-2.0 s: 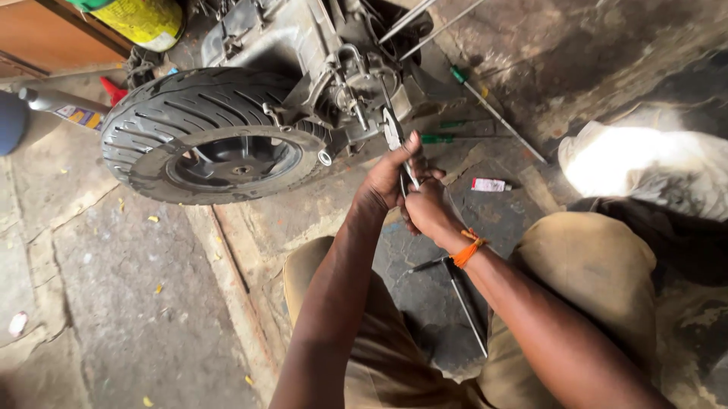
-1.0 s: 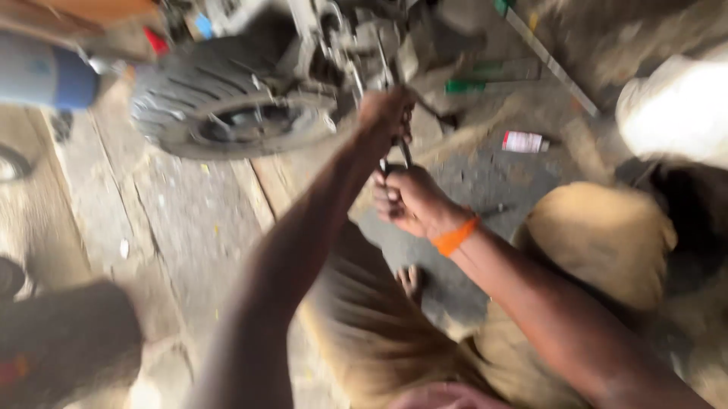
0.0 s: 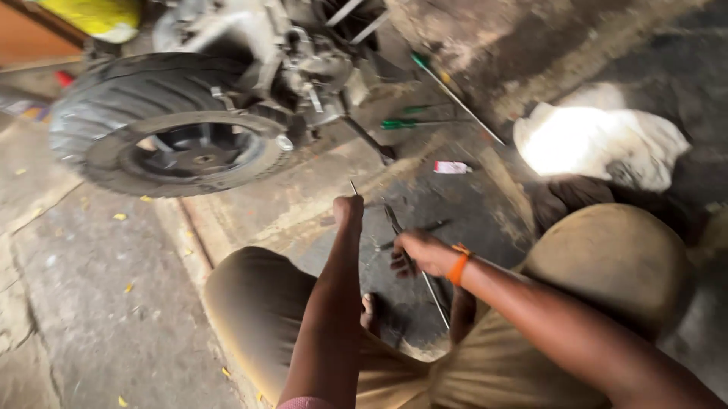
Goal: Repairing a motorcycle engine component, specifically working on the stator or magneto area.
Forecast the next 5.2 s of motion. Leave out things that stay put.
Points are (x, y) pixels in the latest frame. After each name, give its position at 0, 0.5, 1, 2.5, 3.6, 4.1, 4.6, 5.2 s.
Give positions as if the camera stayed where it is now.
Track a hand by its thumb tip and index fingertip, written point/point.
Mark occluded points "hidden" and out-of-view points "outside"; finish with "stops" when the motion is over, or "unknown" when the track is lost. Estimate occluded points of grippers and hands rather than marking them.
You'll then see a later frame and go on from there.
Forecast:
metal pliers: (398, 233) (467, 189) (478, 193) stops
small Allen key: (354, 189) (390, 165) (435, 137) stops
T-handle socket wrench: (432, 291) (432, 291) (423, 278) (409, 144) stops
brown rag: (591, 198) (591, 198) (591, 198) (620, 212) (633, 133) (361, 343) (320, 277) (372, 234)
left hand: (362, 200)/(360, 206) (420, 162)/(419, 169) (369, 181)/(365, 181) (339, 213)/(330, 197) (331, 202)/(323, 189) (232, 170)/(266, 121) (341, 186)/(349, 156) (351, 194)/(379, 163)
right hand: (397, 247)/(396, 252) (446, 218)/(466, 204) (419, 267)/(421, 267) (600, 186)/(609, 189) (693, 105)/(688, 108) (416, 174)/(417, 128) (343, 219)/(347, 194) (372, 191)/(371, 173)

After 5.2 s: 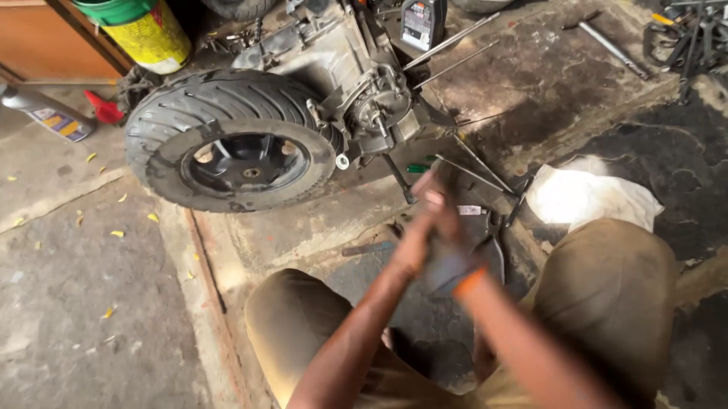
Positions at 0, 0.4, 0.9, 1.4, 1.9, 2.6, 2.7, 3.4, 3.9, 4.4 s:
brown rag: (444, 227) (397, 211) (432, 136) (380, 124) (377, 143) (419, 120) (415, 92) (381, 150) (393, 160) (410, 166)
left hand: (418, 197)/(430, 182) (433, 204)/(419, 177) (392, 185)/(375, 165) (359, 181)/(356, 172) (352, 189)/(357, 178) (369, 188)/(360, 177) (371, 186)/(360, 176) (351, 165)/(331, 152) (352, 186)/(345, 167) (349, 183)/(334, 161)
right hand: (422, 206)/(415, 194) (436, 201)/(417, 197) (434, 115)/(420, 124) (367, 122)/(385, 138) (382, 126)/(380, 126) (420, 112)/(427, 81) (420, 114)/(418, 86) (359, 167)/(377, 144) (386, 178)/(384, 166) (415, 170)/(414, 165)

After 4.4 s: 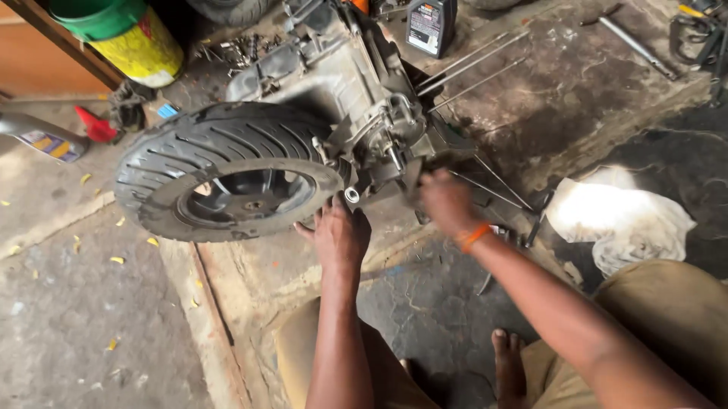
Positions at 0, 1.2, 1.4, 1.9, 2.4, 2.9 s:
brown rag: (416, 182) (436, 141) (538, 139) (528, 117) (583, 111) (559, 11)
left hand: (353, 212)/(335, 188) (376, 209)/(354, 176) (381, 213)/(356, 177) (382, 214)/(356, 180) (387, 211)/(358, 189) (432, 225)/(410, 203)
right hand: (423, 186)/(421, 180) (461, 162)/(447, 153) (537, 161)/(538, 150) (501, 160)/(508, 144) (596, 136)/(598, 130) outside

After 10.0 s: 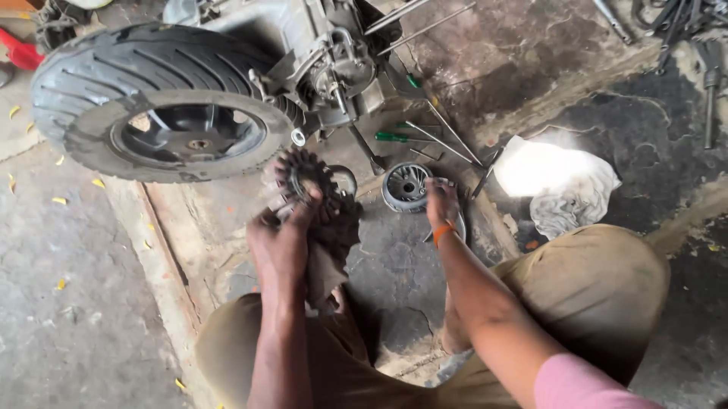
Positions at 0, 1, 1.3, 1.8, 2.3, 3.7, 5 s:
brown rag: (332, 250) (344, 224) (418, 254) (486, 159) (387, 283) (293, 230) (325, 308)
stator coil with wiring: (305, 186) (292, 158) (282, 189) (301, 212) (301, 219) (279, 246) (278, 229)
round black cooling fan: (408, 185) (503, 255) stops
left hand: (314, 195)/(306, 201) (285, 179)/(306, 158) (267, 208)/(286, 157) (217, 212)/(287, 162) (229, 217)/(292, 174) (218, 232)/(271, 209) (303, 255)/(282, 177)
right hand: (442, 184)/(438, 194) (397, 196)/(385, 190) (459, 258)/(436, 228) (509, 155)/(551, 93) (351, 266)/(332, 223) (298, 257)/(302, 211) (365, 264)/(327, 232)

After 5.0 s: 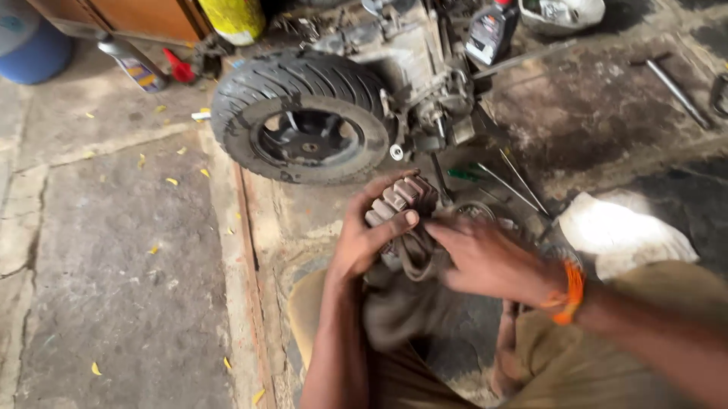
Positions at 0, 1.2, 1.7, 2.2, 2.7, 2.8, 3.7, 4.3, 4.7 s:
brown rag: (409, 284) (409, 236) (400, 254) (398, 227) (395, 233) (401, 250) (432, 243) hidden hidden
stator coil with wiring: (400, 204) (392, 193) (395, 197) (394, 186) (392, 189) (388, 199) (376, 198) (409, 235) (406, 217)
left hand: (418, 222)/(409, 174) (393, 202)/(386, 178) (399, 201)/(394, 181) (390, 196)/(389, 185) (389, 195)/(389, 184) (388, 194)/(387, 182) (374, 186)/(365, 172) (389, 224)/(393, 202) (395, 202)/(394, 184)
right hand: (450, 253)/(424, 224) (409, 245)/(414, 225) (400, 278)/(409, 258) (394, 286)/(414, 276) (402, 283)/(418, 275) (411, 287)/(423, 281) (451, 264)/(452, 250) (437, 273)/(426, 238) (426, 251)/(420, 221)

